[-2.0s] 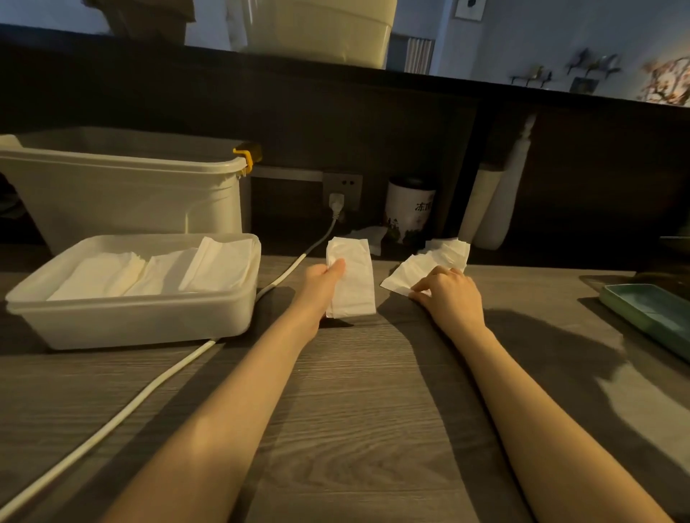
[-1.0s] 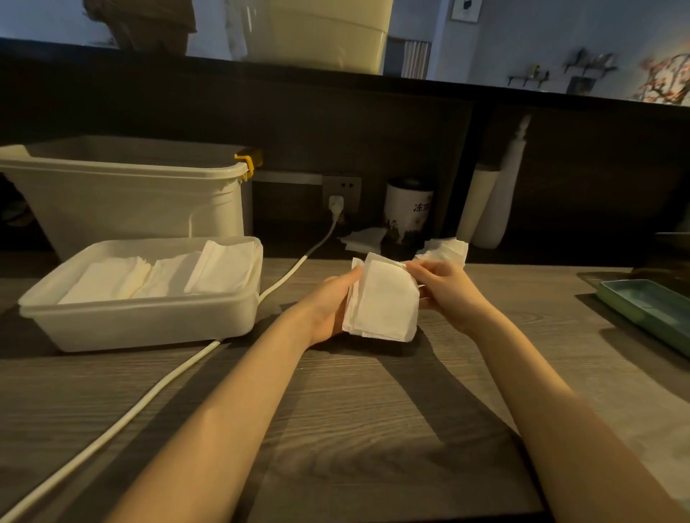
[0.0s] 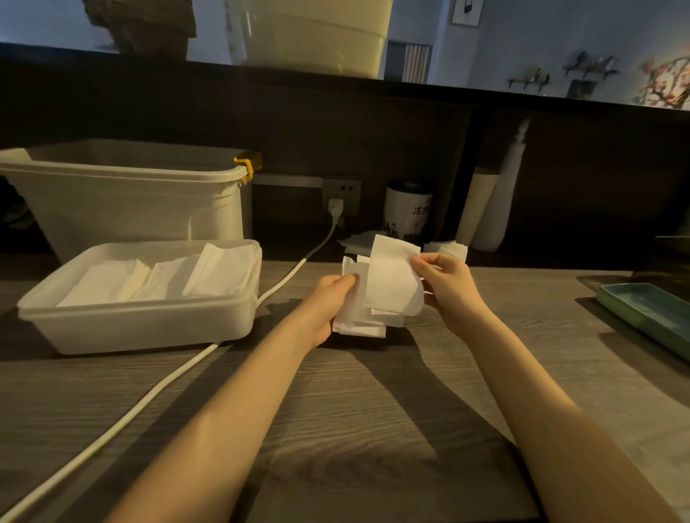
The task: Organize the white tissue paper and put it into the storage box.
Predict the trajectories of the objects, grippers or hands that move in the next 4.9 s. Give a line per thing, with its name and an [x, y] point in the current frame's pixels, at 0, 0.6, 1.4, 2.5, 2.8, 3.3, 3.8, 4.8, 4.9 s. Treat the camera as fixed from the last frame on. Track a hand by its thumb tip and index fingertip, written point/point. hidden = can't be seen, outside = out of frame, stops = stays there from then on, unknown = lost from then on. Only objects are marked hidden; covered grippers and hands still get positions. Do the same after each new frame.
stack of white tissues: [357, 307] [358, 302] [371, 291] [383, 295] [369, 281] [364, 281] [358, 282] [337, 262] [345, 266]
white folded tissue: [394, 276] [385, 288] [374, 287] [385, 291] hidden hidden hidden hidden hidden
white folded tissue: hidden hidden hidden hidden [415, 281] [422, 275] [418, 271] [393, 277] [397, 274]
left hand: [355, 276]/[360, 279] [371, 285]/[373, 279] [352, 268]/[366, 270] [380, 281]/[381, 285] [364, 267]/[362, 273] [355, 267]/[352, 273] [349, 268]/[348, 272] [329, 251]/[324, 252] [336, 251]/[331, 250]
right hand: [412, 255]/[406, 260] [396, 265]/[401, 275] [378, 272]/[381, 277] [384, 265]/[386, 259] [409, 248]/[402, 247] [420, 288]/[427, 278] [429, 264]/[431, 259] [403, 249]/[394, 246] [402, 245]/[394, 238]

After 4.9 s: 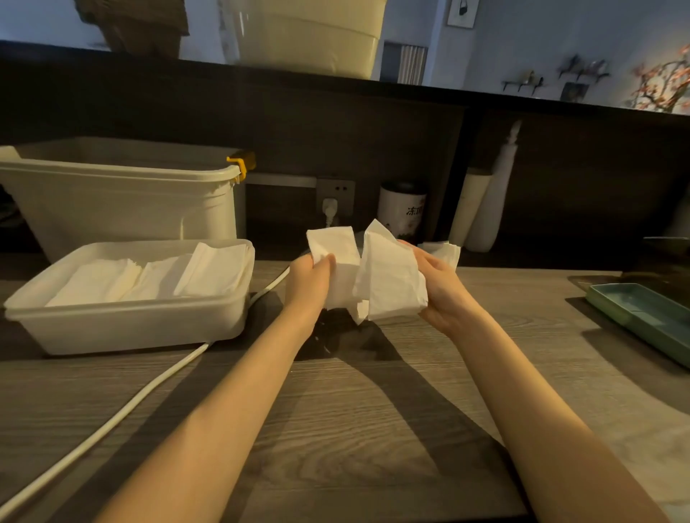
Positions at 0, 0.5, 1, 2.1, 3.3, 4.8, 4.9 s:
stack of white tissues: [337, 265] [350, 297] [353, 279] [346, 268] [319, 257] [370, 266] [375, 264]
white folded tissue: [389, 274] [385, 287] [371, 292] [348, 310] [343, 300] hidden hidden
left hand: [328, 250]/[325, 250] [353, 250]/[373, 266] [342, 256]/[348, 263] [339, 258]/[336, 250] [310, 249]/[306, 245] [365, 258]/[359, 251] [368, 255]/[363, 250]
right hand: [395, 245]/[386, 238] [395, 248]/[390, 244] [373, 273]/[379, 265] [380, 260]/[378, 258] [369, 274]/[364, 276] [426, 272]/[430, 267] [418, 280]/[425, 270]

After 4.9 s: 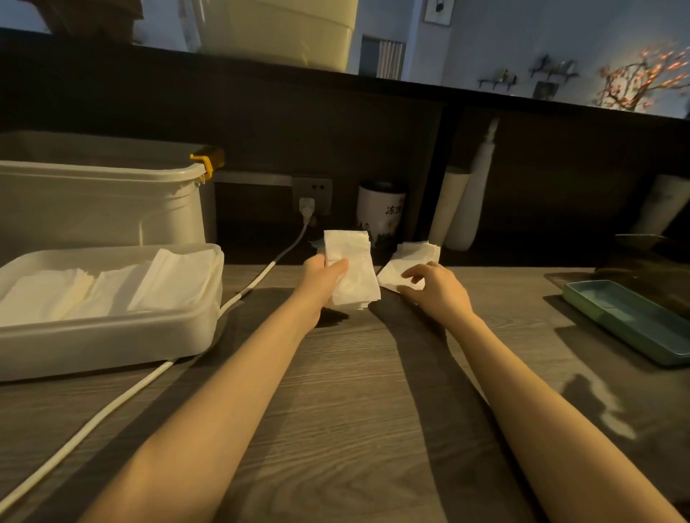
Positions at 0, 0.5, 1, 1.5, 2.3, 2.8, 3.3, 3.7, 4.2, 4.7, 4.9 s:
stack of white tissues: [353, 269] [353, 276] [332, 267] [335, 276] [341, 270] [342, 282] [347, 278] [347, 275] [338, 282] [350, 264] [350, 264]
white folded tissue: [405, 266] [403, 268] [378, 232] [364, 265] [364, 272] [365, 258] [363, 271] [358, 266] [357, 248] hidden hidden
left hand: [346, 259]/[340, 254] [346, 267]/[342, 259] [322, 257]/[318, 252] [341, 251]/[350, 258] [337, 251]/[349, 257] [335, 254]/[348, 258] [344, 253]/[349, 259] [335, 247]/[341, 255] [323, 246]/[341, 254] [346, 260]/[343, 253] [346, 262]/[342, 254]
right hand: [397, 283]/[404, 272] [402, 279]/[406, 273] [398, 217]/[391, 224] [377, 228]/[369, 235] [371, 245]/[375, 245] [375, 231]/[374, 237] [370, 244]/[370, 251] [364, 247]/[367, 248] [368, 237]/[362, 241] [413, 248]/[414, 246] [416, 279]/[422, 271]

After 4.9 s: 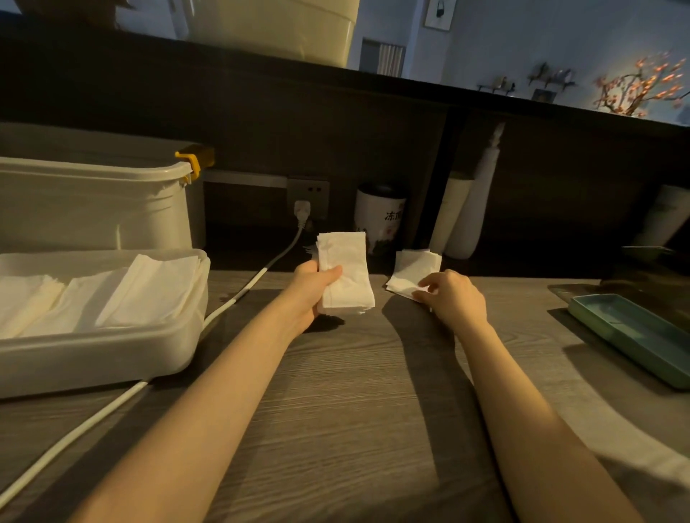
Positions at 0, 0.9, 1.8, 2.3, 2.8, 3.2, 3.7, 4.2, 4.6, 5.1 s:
stack of white tissues: [346, 272] [314, 266] [341, 293] [343, 282] [340, 266] [334, 265] [322, 273] [343, 289] [348, 287] [304, 257]
white folded tissue: [413, 273] [370, 253] [363, 270] [357, 270] hidden hidden hidden hidden hidden hidden
white folded tissue: hidden [404, 291] [404, 291] [404, 291] [404, 291] [403, 283] [363, 234] [352, 273] [349, 275] hidden
left hand: [341, 270]/[338, 260] [309, 260]/[304, 254] [337, 254]/[353, 264] [326, 247]/[346, 259] [334, 258]/[329, 253] [327, 256]/[323, 252] [310, 260]/[305, 257] [337, 262]/[344, 265] [346, 260]/[345, 268] [299, 250]/[289, 238]
right hand: [415, 289]/[422, 280] [395, 230]/[385, 235] [381, 229]/[372, 244] [358, 254]/[368, 233] [406, 281]/[416, 272] [410, 294]/[416, 291] [390, 228]/[381, 228] [366, 242]/[363, 244] [353, 263]/[366, 239] [357, 257]/[358, 248]

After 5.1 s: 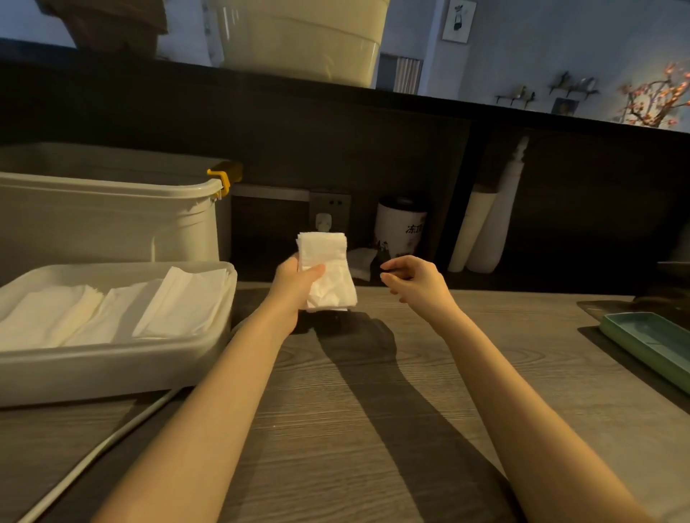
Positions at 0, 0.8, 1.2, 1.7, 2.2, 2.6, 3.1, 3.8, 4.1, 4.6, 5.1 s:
stack of white tissues: [328, 271] [307, 268] [313, 270] [326, 266] [304, 301] [308, 312] [318, 322] [334, 369] [323, 327] [313, 324] [301, 325]
white folded tissue: [361, 262] [339, 257] [339, 260] [378, 307] [388, 499] [373, 453] [427, 496] hidden hidden hidden hidden
white folded tissue: hidden hidden hidden hidden hidden hidden [369, 370] [369, 370] [369, 370] [368, 358] [389, 330]
left hand: [323, 264]/[313, 252] [299, 259]/[290, 249] [306, 261]/[297, 249] [322, 257]/[311, 243] [298, 297]/[288, 281] [301, 305]/[292, 291] [306, 304]/[299, 299] [334, 302]/[342, 317] [311, 305]/[310, 299] [297, 301]/[295, 295] [284, 303]/[279, 299]
right hand: [381, 271]/[382, 262] [357, 271]/[363, 262] [364, 271]/[362, 266] [389, 271]/[384, 267] [390, 317]/[389, 324] [394, 326]/[389, 316] [420, 279]/[408, 274] [378, 299]/[372, 292] [379, 324]/[402, 318] [354, 358]/[390, 345] [393, 303]/[396, 287]

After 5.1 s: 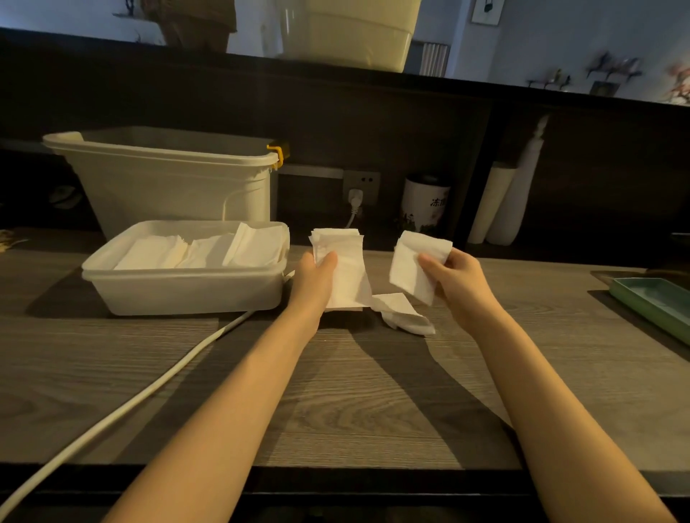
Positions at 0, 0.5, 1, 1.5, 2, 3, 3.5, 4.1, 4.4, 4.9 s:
stack of white tissues: [343, 270] [346, 292] [371, 296] [369, 292] [380, 302] [346, 268] [348, 269] [378, 289] [376, 283] [380, 267]
white folded tissue: [417, 265] [378, 275] [393, 271] [411, 270] [393, 291] hidden hidden hidden hidden hidden
white folded tissue: [404, 315] [404, 315] [404, 315] [404, 315] [404, 315] [405, 325] [414, 273] [382, 278] [379, 275] hidden
left hand: [331, 250]/[325, 250] [349, 254]/[350, 273] [384, 288]/[371, 269] [359, 267]/[359, 270] [394, 274]/[377, 270] [339, 255]/[323, 245] [335, 250]/[322, 243] [363, 247]/[362, 257] [373, 272]/[355, 257] [366, 262]/[344, 241]
right hand: [420, 252]/[422, 242] [378, 260]/[376, 248] [393, 255]/[403, 236] [415, 233]/[425, 214] [388, 254]/[398, 247] [395, 317]/[405, 303] [407, 254]/[412, 229] [381, 255]/[400, 235] [379, 256]/[402, 235] [391, 266]/[411, 241]

